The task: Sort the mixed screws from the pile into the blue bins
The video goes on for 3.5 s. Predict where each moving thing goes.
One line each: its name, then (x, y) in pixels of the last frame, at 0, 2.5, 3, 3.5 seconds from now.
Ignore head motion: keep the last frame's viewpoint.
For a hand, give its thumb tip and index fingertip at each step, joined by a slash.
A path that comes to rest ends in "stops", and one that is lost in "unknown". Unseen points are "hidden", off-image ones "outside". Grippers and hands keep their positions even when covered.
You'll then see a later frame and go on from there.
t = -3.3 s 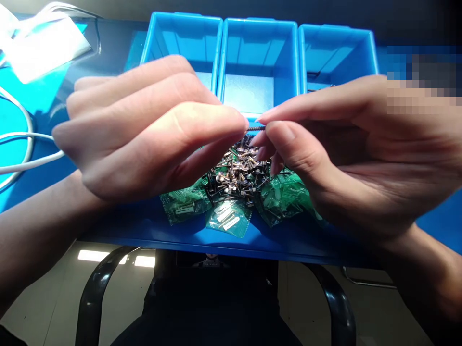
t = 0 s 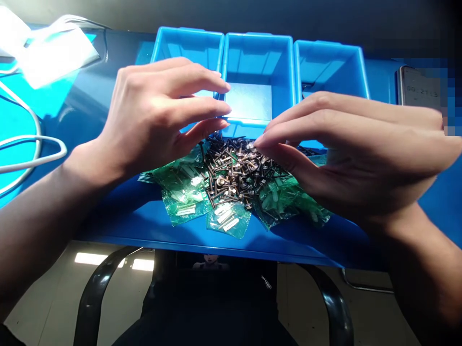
short round-headed fastener: (256, 145) (231, 97) stops
small dark screw: hidden (258, 141) (244, 150) (248, 145)
left hand: (215, 133)/(230, 113) (218, 140)/(233, 107) (213, 175)/(255, 126) (206, 171)/(250, 144)
right hand: (274, 140)/(260, 144) (267, 148)/(239, 133) (256, 147)/(240, 162) (250, 155)/(238, 155)

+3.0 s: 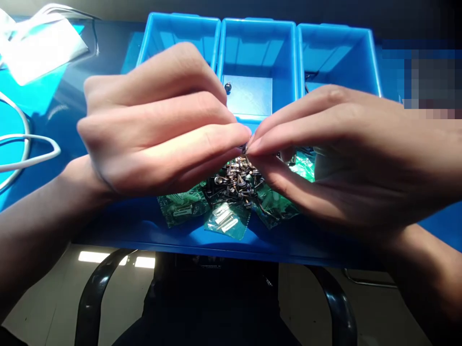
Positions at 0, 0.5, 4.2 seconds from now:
left hand: (211, 177)/(256, 123) (203, 173)/(251, 142) unknown
right hand: (258, 146)/(239, 162) (251, 155)/(238, 155) (324, 98)/(358, 11)

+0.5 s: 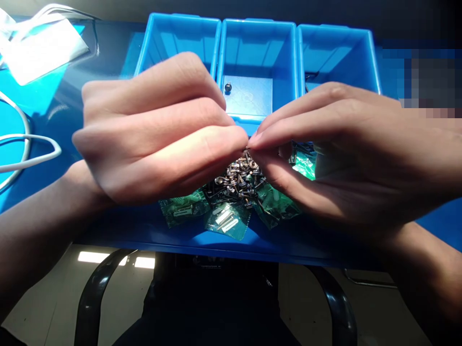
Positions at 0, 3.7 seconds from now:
right hand: (251, 156)/(237, 156) (323, 100)/(357, 13)

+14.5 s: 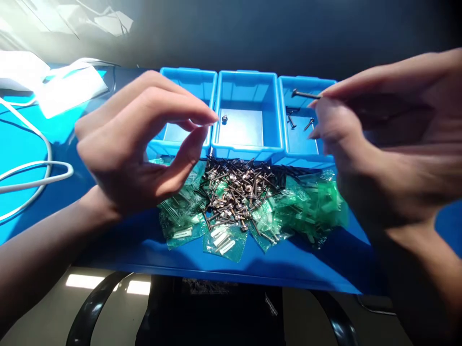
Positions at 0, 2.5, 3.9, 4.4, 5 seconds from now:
thin black screw: hidden (237, 172) (242, 164) (237, 165) (242, 168)
left hand: (205, 134)/(218, 124) (212, 195)/(234, 168) (210, 201)/(238, 162) (221, 189)/(244, 158) (216, 190)/(242, 161)
right hand: (317, 114)/(313, 98) (247, 175)/(223, 180) (251, 174)/(238, 167) (254, 170)/(247, 185) (242, 184)/(243, 166)

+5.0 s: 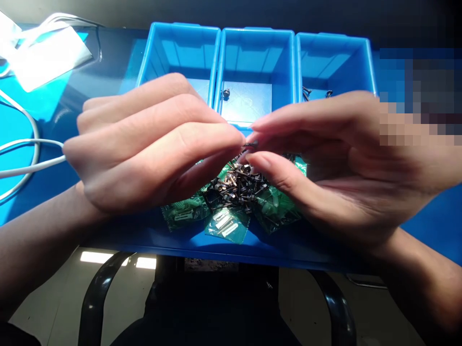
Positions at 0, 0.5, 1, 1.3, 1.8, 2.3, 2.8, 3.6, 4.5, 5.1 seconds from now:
thin black screw: hidden hidden hidden hidden (236, 150) (263, 131) hidden hidden hidden hidden
left hand: (219, 172)/(251, 134) (217, 181)/(250, 135) (226, 159)/(247, 46) (204, 141)/(227, 101) (213, 137)/(233, 119) (212, 139)/(232, 119) (208, 134)/(235, 113) (208, 133)/(233, 101) (232, 207)/(255, 99) (230, 166)/(246, 144)
right hand: (250, 164)/(253, 140) (266, 144)/(252, 153) (287, 133)/(278, 109) (250, 169)/(235, 161) (255, 164)/(238, 157) (286, 137)/(268, 124) (273, 156)/(262, 131) (266, 143)/(249, 150) (262, 156)/(250, 155) (257, 164)/(242, 159)

